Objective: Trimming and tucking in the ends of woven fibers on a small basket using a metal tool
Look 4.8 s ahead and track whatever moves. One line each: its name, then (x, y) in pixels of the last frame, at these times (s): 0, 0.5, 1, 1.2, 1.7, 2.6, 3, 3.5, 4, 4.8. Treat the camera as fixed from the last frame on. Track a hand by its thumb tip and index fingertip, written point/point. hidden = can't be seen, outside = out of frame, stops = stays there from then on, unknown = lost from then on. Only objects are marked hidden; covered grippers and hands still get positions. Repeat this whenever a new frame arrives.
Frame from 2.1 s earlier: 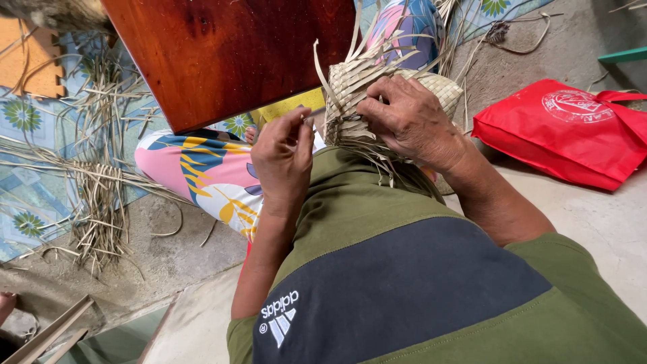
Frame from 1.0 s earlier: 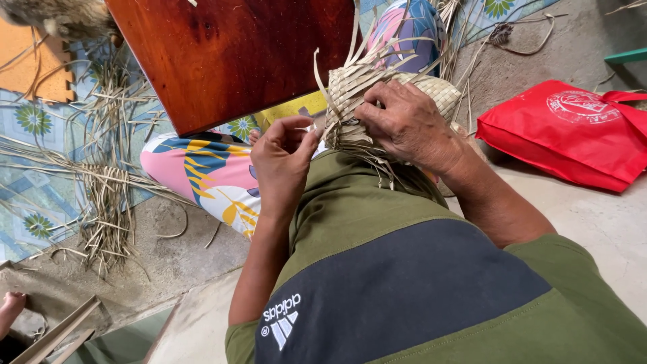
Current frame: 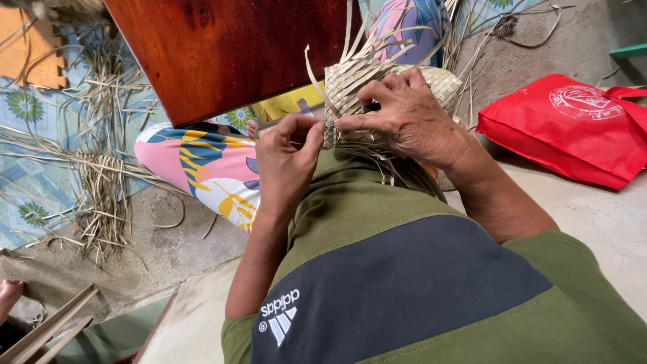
black-handled metal pick tool: (371, 107) (350, 112) (350, 112) (350, 112) (389, 105) (427, 81) (432, 81) (403, 85) (372, 103) (364, 112)
left hand: (322, 127)/(324, 129) (324, 132)/(321, 128) (326, 129)/(323, 124) (325, 128)/(323, 121) (332, 120)/(334, 119) (335, 117)/(337, 120) (341, 120)/(341, 128) (337, 120)/(349, 110) (335, 120)/(352, 106) (314, 109)/(320, 101)
right hand: (363, 116)/(335, 117) (364, 112)/(346, 106) (366, 111)/(349, 106) (364, 113)/(352, 108) (370, 117)/(364, 111) (439, 83)/(432, 79) (443, 92)/(433, 86) (391, 92)/(384, 93) (379, 107)/(372, 99) (370, 111)/(369, 106)

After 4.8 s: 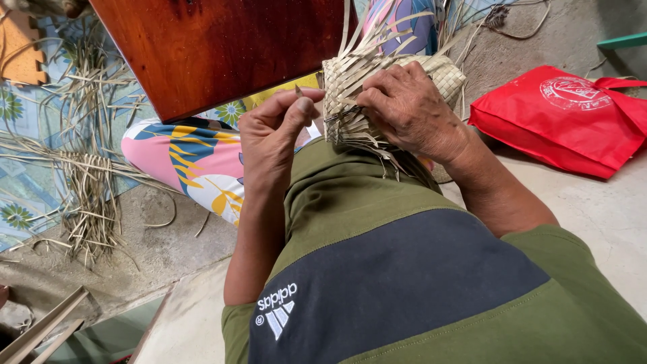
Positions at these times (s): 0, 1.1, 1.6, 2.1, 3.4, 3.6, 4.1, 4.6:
left hand: (310, 104)/(316, 96) (325, 130)/(323, 126) (324, 130)/(324, 125) (323, 132)/(323, 125) (322, 127)/(324, 121) (320, 130)/(322, 121) stops

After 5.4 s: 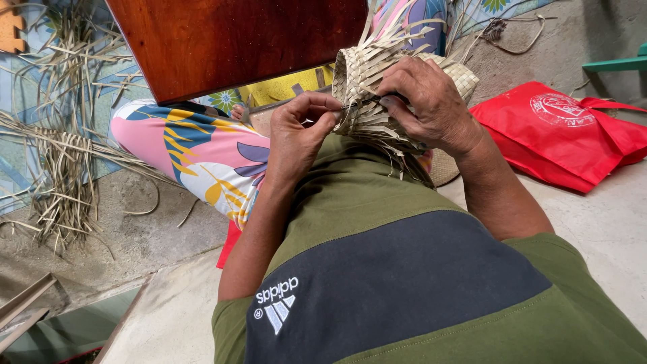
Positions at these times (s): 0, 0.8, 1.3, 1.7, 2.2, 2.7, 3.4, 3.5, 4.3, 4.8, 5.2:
small woven straw basket: (400, 90) (410, 91) (407, 92) (411, 88) (415, 90) (414, 90) (405, 93) stops
black-handled metal pick tool: (377, 97) (380, 98) (379, 101) (385, 92) (391, 89) (384, 95) (375, 95) (374, 95) (371, 97) (371, 102) (366, 102)
left hand: (332, 119)/(339, 109) (348, 110)/(341, 100) (348, 115)/(340, 94) (341, 114)/(340, 106) (336, 116)/(345, 118) (342, 68)/(362, 64) (337, 116)/(339, 122) (334, 120)/(337, 117) (336, 127)/(328, 140) (346, 140)/(337, 122) (341, 122)/(341, 119)
right hand: (385, 100)/(383, 93) (384, 99)/(380, 94) (382, 100)/(379, 95) (387, 91)/(383, 84) (393, 87)/(387, 81) (392, 92)/(378, 85) (386, 93)/(372, 89) (388, 96)/(378, 90) (386, 97)/(376, 91) (382, 101)/(370, 96) (375, 99)/(365, 95)

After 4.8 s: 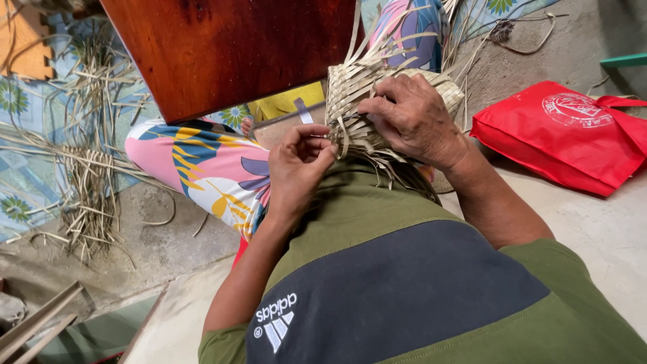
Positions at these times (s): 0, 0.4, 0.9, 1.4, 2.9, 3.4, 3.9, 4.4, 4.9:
black-handled metal pick tool: (360, 112) (356, 112) (356, 110) (357, 109) (360, 107) (360, 105) (360, 109) (384, 104) (438, 81)
left hand: (337, 150)/(328, 133) (333, 132)/(333, 129) (319, 130)/(320, 124) (323, 131)/(322, 122) (328, 129)/(330, 119) (327, 130)/(331, 121) (331, 128)/(335, 120) (342, 116)/(343, 115) (328, 117)/(330, 119)
right hand: (371, 110)/(359, 106) (364, 109)/(354, 105) (364, 109)/(353, 103) (366, 108)/(355, 104) (374, 109)/(363, 104) (377, 109)/(365, 104) (376, 111)/(363, 107) (369, 113)/(357, 111) (435, 86)/(431, 83)

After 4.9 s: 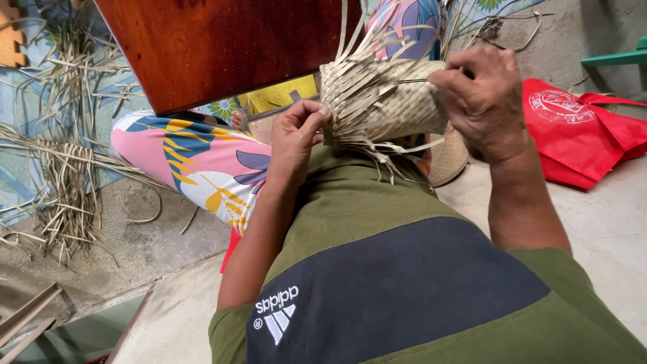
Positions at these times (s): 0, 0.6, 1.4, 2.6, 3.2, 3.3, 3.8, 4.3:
small woven straw basket: (389, 99) (394, 98) (395, 97) (389, 97) (334, 51) (325, 56) (330, 58) (330, 58)
black-handled metal pick tool: (435, 79) (444, 73) (417, 86) (406, 89) (372, 119) (371, 118) (374, 91) (373, 91)
left hand: (325, 114)/(327, 115) (349, 116)/(344, 126) (345, 110)/(358, 106) (341, 112)/(351, 102) (339, 109)/(337, 101) (343, 110)/(339, 101) (314, 107)/(311, 93) (320, 109)/(320, 95)
right hand: (432, 84)/(428, 81) (445, 74)/(444, 72) (392, 90)/(393, 88) (386, 98)/(373, 93) (346, 96)/(349, 97) (349, 96)/(348, 97) (357, 91)/(353, 86) (350, 96)/(349, 85)

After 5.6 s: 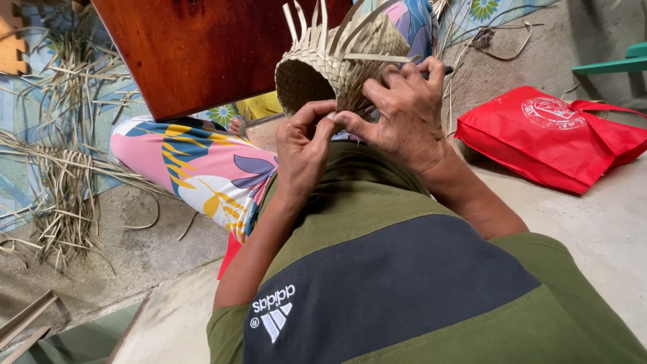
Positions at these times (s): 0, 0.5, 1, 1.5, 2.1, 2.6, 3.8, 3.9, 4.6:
small woven straw basket: (340, 69) (342, 71) (340, 63) (327, 53) (324, 58) (325, 54) (328, 49) (329, 49) (334, 53)
black-handled metal pick tool: (384, 89) (382, 102) (377, 115) (368, 118) (360, 115) (361, 113) (357, 101) (351, 105) (369, 97)
left hand: (332, 121)/(339, 109) (341, 120)/(343, 115) (332, 107)/(338, 111) (336, 104)/(338, 106) (327, 100)/(331, 107) (331, 103)/(333, 105) (313, 96)/(317, 97) (317, 95)/(319, 97) (322, 96)/(326, 96)
right hand: (332, 117)/(374, 100) (350, 114)/(375, 112) (347, 125)/(376, 106) (344, 105)/(349, 103) (334, 110)/(343, 102) (343, 100)/(344, 105) (359, 105)/(352, 95) (353, 104)/(346, 98) (352, 94)/(350, 93)

